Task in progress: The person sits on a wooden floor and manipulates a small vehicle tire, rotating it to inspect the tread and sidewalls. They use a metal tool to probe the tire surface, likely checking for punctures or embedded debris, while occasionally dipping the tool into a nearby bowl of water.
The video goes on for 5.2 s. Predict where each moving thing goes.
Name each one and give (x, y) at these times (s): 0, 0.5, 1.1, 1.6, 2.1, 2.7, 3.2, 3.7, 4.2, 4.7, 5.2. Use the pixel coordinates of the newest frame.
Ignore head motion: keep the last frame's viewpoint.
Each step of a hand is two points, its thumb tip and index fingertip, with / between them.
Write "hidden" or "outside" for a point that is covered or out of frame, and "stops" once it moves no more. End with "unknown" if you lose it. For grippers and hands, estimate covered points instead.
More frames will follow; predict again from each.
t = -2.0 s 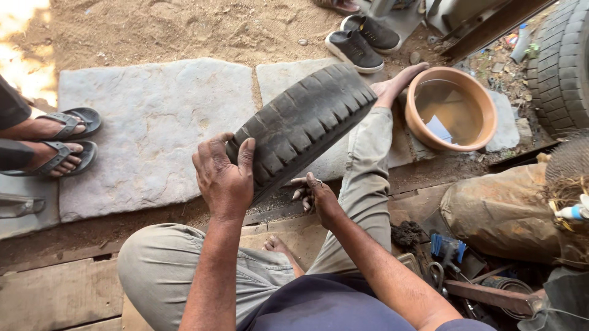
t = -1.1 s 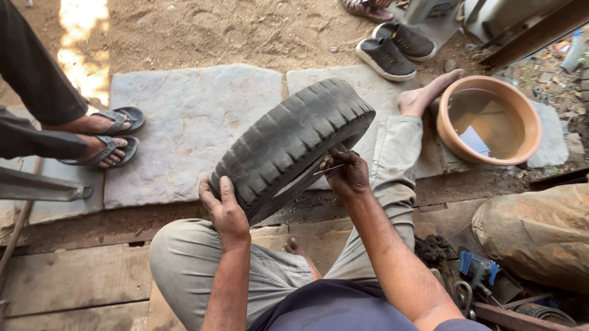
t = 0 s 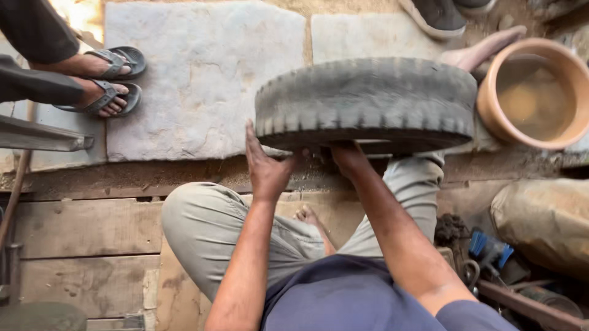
small worn black tire: (365, 106) (349, 103) (292, 101) (275, 118) (265, 130) (276, 137) (280, 129) (280, 111) (283, 101) (275, 111) (281, 109)
bent metal probe tool: (356, 148) (351, 156) (366, 164) (359, 172) (361, 170) (368, 175) (356, 177) (331, 170) (309, 165) hidden hidden
left hand: (303, 154)/(244, 126) (279, 139)/(234, 116) (249, 132)/(185, 133) (243, 135)/(219, 134) (245, 154)/(233, 143) (248, 155)/(242, 148) (247, 155)/(231, 155) (235, 133)/(208, 141) (234, 135)/(208, 143) (228, 145)/(222, 138) (233, 139)/(212, 142)
right hand: (324, 143)/(320, 141) (343, 158)/(336, 147) (357, 158)/(353, 150) (349, 164)/(348, 163) (351, 165)/(355, 171) (359, 168)/(359, 171) (348, 170)/(348, 177) (306, 161)/(311, 167) (308, 153)/(305, 151) (314, 154)/(309, 147) (312, 156)/(309, 152)

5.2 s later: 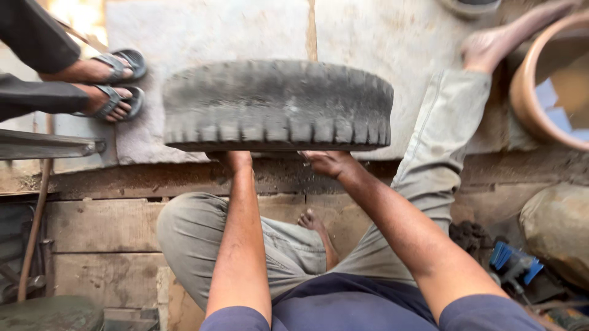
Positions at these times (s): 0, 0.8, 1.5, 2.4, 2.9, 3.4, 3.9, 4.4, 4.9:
small worn black tire: (278, 106) (296, 139) (295, 140) (360, 114) (364, 114) (362, 117) (361, 108) stops
bent metal probe tool: hidden (313, 222) (333, 189) (505, 74) (479, 105) (470, 115) (516, 143) (483, 139) (459, 154)
left hand: (231, 137)/(210, 140) (190, 155)/(189, 144) (197, 143)/(188, 135) (296, 125)/(262, 100) (340, 143)/(299, 125) (332, 143)/(326, 102) (325, 135)/(332, 109) (329, 133)/(330, 105) (331, 134)/(336, 109)
right hand: (309, 156)/(307, 152) (312, 236)/(311, 222) (318, 199)/(317, 182) (470, 90)/(498, 64) (473, 107)/(471, 80) (452, 121)/(470, 85) (532, 136)/(481, 137) (483, 141)/(462, 126) (455, 149)/(435, 146)

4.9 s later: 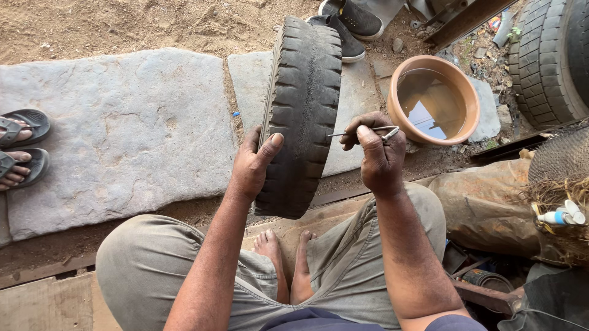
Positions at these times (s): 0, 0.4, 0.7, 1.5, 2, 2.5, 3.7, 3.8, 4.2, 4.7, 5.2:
small worn black tire: (298, 117) (299, 116) (300, 117) (299, 117) (298, 115) (296, 116) (295, 131) (293, 147) (273, 141) (276, 133) (276, 132)
bent metal probe tool: (368, 131) (364, 136) (368, 131) (368, 132) (362, 135) (336, 141) (343, 134) (363, 136) (360, 126) (356, 132) (343, 145)
left hand: (277, 136)/(275, 125) (277, 136)/(274, 125) (277, 136)/(276, 125) (276, 137)/(274, 125) (276, 134)/(274, 124) (245, 127)/(271, 129) (252, 131)/(285, 133) (255, 138)/(289, 136) (246, 130)/(256, 112) (245, 115)/(241, 106) (259, 114)/(264, 104)
right hand: (365, 128)/(353, 129) (360, 131)/(347, 134) (366, 128)/(352, 128) (365, 128)/(352, 129) (358, 132)/(344, 135) (330, 140)/(320, 139) (336, 131)/(329, 122) (349, 124)/(342, 111) (362, 125)/(351, 109) (351, 129)/(339, 123) (329, 141)/(320, 135)

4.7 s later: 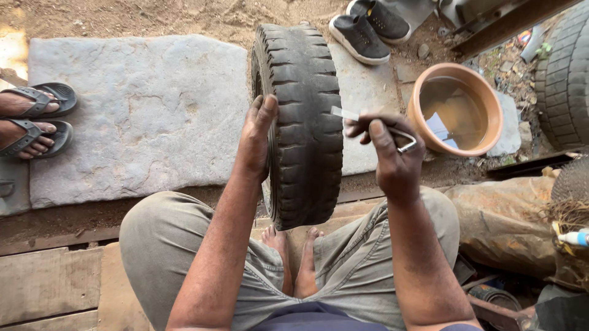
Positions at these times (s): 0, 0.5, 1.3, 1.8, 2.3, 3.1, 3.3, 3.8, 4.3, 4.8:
bent metal probe tool: (382, 128) (366, 141) (366, 143) (366, 142) (365, 139) (362, 139) (362, 138) (360, 137) (360, 138) (343, 158)
left hand: (271, 104)/(265, 96) (286, 104)/(288, 95) (289, 109)/(286, 99) (285, 106)/(285, 96) (289, 106)/(286, 97) (284, 106)/(284, 98) stops
right hand: (377, 125)/(365, 118) (353, 136)/(344, 129) (344, 138)/(343, 132) (344, 141)/(341, 137) (343, 136)/(341, 131) (341, 137)/(338, 133) (341, 137)/(338, 135) (339, 137)/(336, 134) (339, 136)/(336, 134) (330, 142)/(329, 140)

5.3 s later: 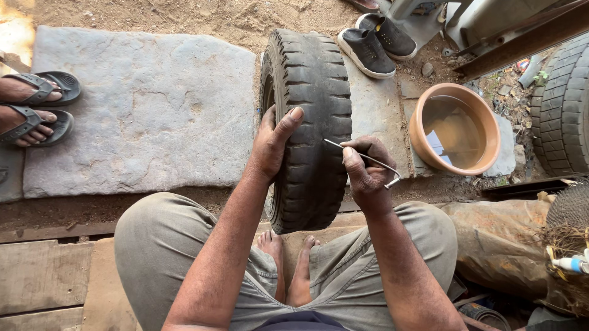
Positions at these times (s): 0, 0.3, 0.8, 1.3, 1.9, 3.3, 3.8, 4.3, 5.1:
bent metal probe tool: (367, 158) (361, 166) (371, 154) (361, 162) (368, 159) (353, 168) (364, 158) (359, 164) (372, 157)

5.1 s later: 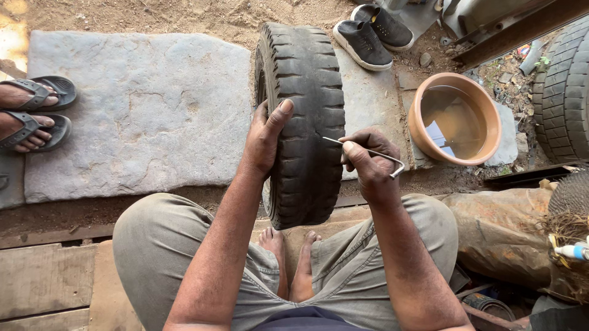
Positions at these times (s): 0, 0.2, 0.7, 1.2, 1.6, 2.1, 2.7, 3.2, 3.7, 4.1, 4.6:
bent metal probe tool: (369, 152) (368, 155) (368, 151) (367, 151) (366, 151) (367, 152) (367, 151) (365, 154) (347, 166) (353, 159) (351, 143)
right hand: (349, 145)/(344, 143) (348, 148)/(343, 147) (347, 146)/(342, 146) (346, 147)/(342, 145) (345, 147)/(340, 146) (346, 147)/(340, 146) (346, 148)/(341, 147) (345, 145)/(342, 142) (330, 146)/(331, 144) (332, 146)/(332, 140) (365, 146)/(360, 142)

